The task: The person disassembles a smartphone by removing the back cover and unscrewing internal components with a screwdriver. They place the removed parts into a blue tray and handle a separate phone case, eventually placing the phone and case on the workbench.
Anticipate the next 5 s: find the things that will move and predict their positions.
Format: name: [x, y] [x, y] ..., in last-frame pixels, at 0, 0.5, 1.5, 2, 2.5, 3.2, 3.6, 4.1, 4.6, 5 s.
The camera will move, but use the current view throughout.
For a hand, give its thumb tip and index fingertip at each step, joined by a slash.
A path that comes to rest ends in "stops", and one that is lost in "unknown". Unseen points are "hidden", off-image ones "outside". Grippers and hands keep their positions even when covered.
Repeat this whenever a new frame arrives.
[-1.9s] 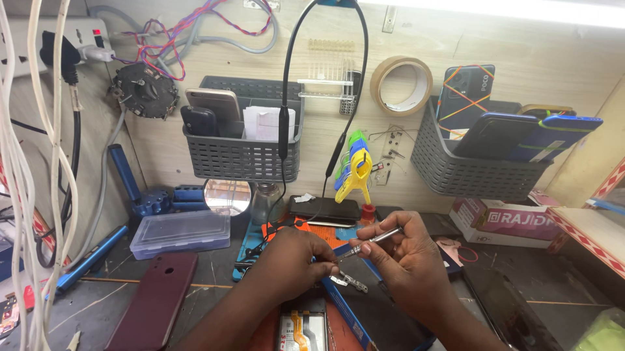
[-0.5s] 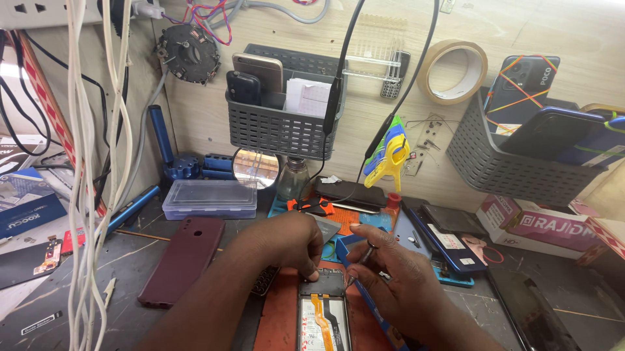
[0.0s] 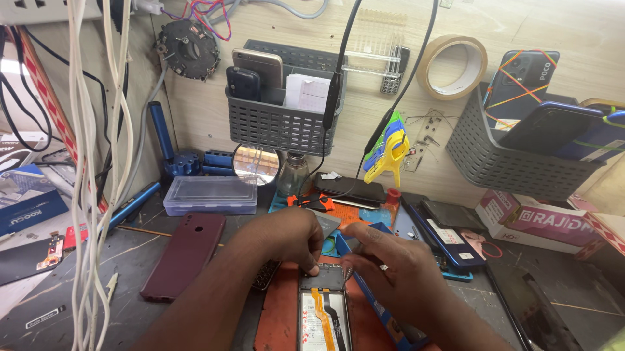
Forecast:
silver precision screwdriver: [352, 263] [351, 262] [361, 258] [366, 256] [422, 242] [447, 218] [385, 224] [372, 233] [358, 233] [351, 230]
blue cardboard tray: [383, 288] [383, 288] [383, 288] [383, 288] [401, 287] [507, 311] stops
flat grey phone battery: [327, 224] [327, 224] [327, 224] [327, 224] [327, 224] [327, 224] [327, 224] [322, 232] [314, 222] hidden
left hand: [311, 277]/[310, 266] [311, 278]/[310, 267] [315, 278]/[313, 266] [315, 278]/[313, 266] [313, 275]/[311, 265] [308, 267]/[312, 261] [307, 269]/[311, 265] [314, 245]/[301, 221] [317, 242]/[298, 205] [305, 233]/[300, 212]
right hand: [348, 261]/[345, 227] [353, 262]/[346, 227] [349, 280]/[354, 244] [348, 274]/[351, 233] [411, 264]/[426, 254] [445, 203]/[436, 213] [383, 226]/[392, 197] [367, 237]/[375, 223] [357, 236]/[360, 227] [351, 236]/[350, 227]

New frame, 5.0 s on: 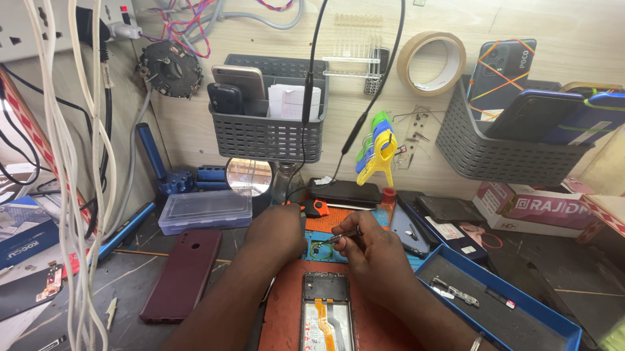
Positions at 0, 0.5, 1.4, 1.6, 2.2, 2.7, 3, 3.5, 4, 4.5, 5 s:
silver precision screwdriver: [343, 236] [351, 239] [354, 234] [348, 234] [356, 234] [352, 234] [352, 235] [370, 231] stops
left hand: [299, 242]/[293, 221] [310, 250]/[316, 242] [308, 241]/[315, 238] [302, 248]/[316, 247] [304, 251]/[313, 247] [309, 246]/[292, 217] [288, 238]/[286, 214] [302, 232]/[301, 227] [323, 240]/[323, 234] [337, 250]/[335, 241] [317, 240]/[322, 230]
right hand: [343, 241]/[341, 233] [351, 240]/[353, 233] [353, 235]/[355, 227] [349, 236]/[349, 230] [356, 234]/[358, 228] [355, 235]/[355, 228] [355, 236]/[354, 230] [372, 229]/[373, 221] [367, 234]/[367, 230] [375, 229]/[375, 219] [368, 234]/[369, 229]

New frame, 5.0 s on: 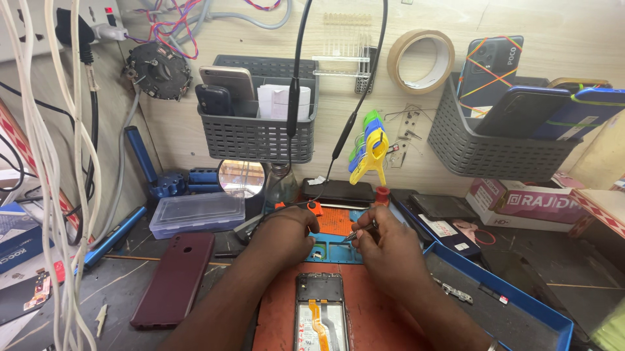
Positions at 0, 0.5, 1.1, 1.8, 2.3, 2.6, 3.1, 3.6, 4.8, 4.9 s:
silver precision screwdriver: [359, 232] [413, 205] [397, 216] [390, 212] [382, 217] stops
left hand: [309, 239]/[314, 229] [331, 260]/[331, 250] [331, 263]/[330, 259] [330, 251]/[329, 242] [330, 252]/[328, 239] stops
right hand: [360, 232]/[361, 227] [414, 196]/[424, 179] [398, 212]/[397, 207] [397, 211]/[392, 210] [387, 216]/[383, 212] stops

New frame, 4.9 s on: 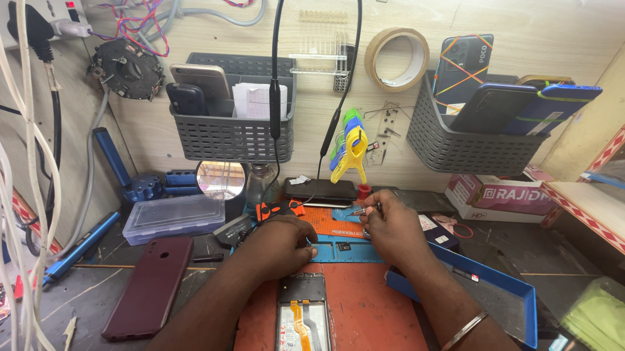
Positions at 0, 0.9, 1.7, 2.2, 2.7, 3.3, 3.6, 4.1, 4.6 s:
silver precision screwdriver: [364, 210] [137, 166] [118, 108] [358, 192] [397, 180] [361, 206] [359, 204] [341, 210] [340, 213]
left hand: [314, 255]/[311, 242] [303, 233]/[293, 229] [312, 243]/[298, 237] [307, 247]/[292, 243] [299, 224]/[286, 217] [306, 232]/[291, 222] [302, 231]/[296, 222] [309, 235]/[306, 225] [311, 234]/[308, 229]
right hand: [369, 208]/[365, 207] [171, 198]/[145, 166] [128, 140]/[120, 123] [368, 181]/[362, 180] [412, 177]/[412, 161] [367, 200]/[363, 196] [366, 197]/[361, 191] [357, 200]/[351, 196] [356, 201]/[349, 198]

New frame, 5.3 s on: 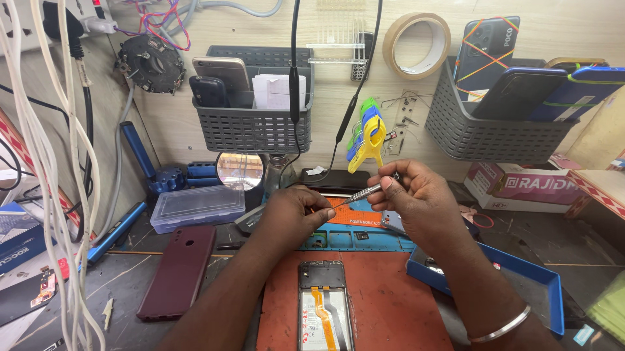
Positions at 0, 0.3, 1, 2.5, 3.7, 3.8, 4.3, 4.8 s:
silver precision screwdriver: [365, 193] [367, 189] [369, 188] [308, 251] [294, 264] [295, 264] [298, 252] [344, 207]
left hand: [332, 215]/[329, 208] [332, 215]/[329, 207] [333, 213]/[330, 207] [311, 259]/[306, 248] [302, 252]/[297, 247] [300, 252]/[298, 249] [303, 253]/[304, 244] [313, 257]/[307, 252]
right hand: [385, 179]/[378, 172] [387, 176]/[380, 169] [388, 177]/[380, 171] [310, 249]/[303, 218] [291, 265]/[285, 225] [296, 267]/[278, 232] [294, 274]/[284, 225] [341, 210]/[350, 169]

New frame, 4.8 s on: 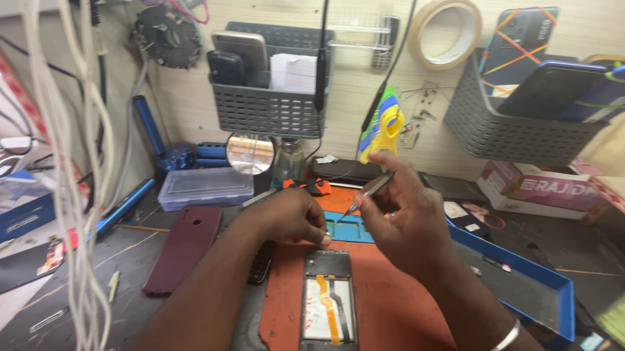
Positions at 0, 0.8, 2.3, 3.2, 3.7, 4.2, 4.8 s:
silver precision screwdriver: [365, 196] hidden [374, 247] stops
blue cardboard tray: [498, 278] [498, 278] [483, 262] [488, 278] [488, 278] [464, 269] [546, 279]
left hand: [325, 246]/[318, 240] [336, 238]/[321, 234] [326, 222]/[311, 214] [336, 309]/[293, 259] unknown
right hand: [361, 199]/[373, 157] [366, 233]/[379, 220] [495, 254]/[505, 258] [338, 238]/[351, 236] [377, 244]/[386, 235] [532, 327]/[532, 320] outside/[608, 333]

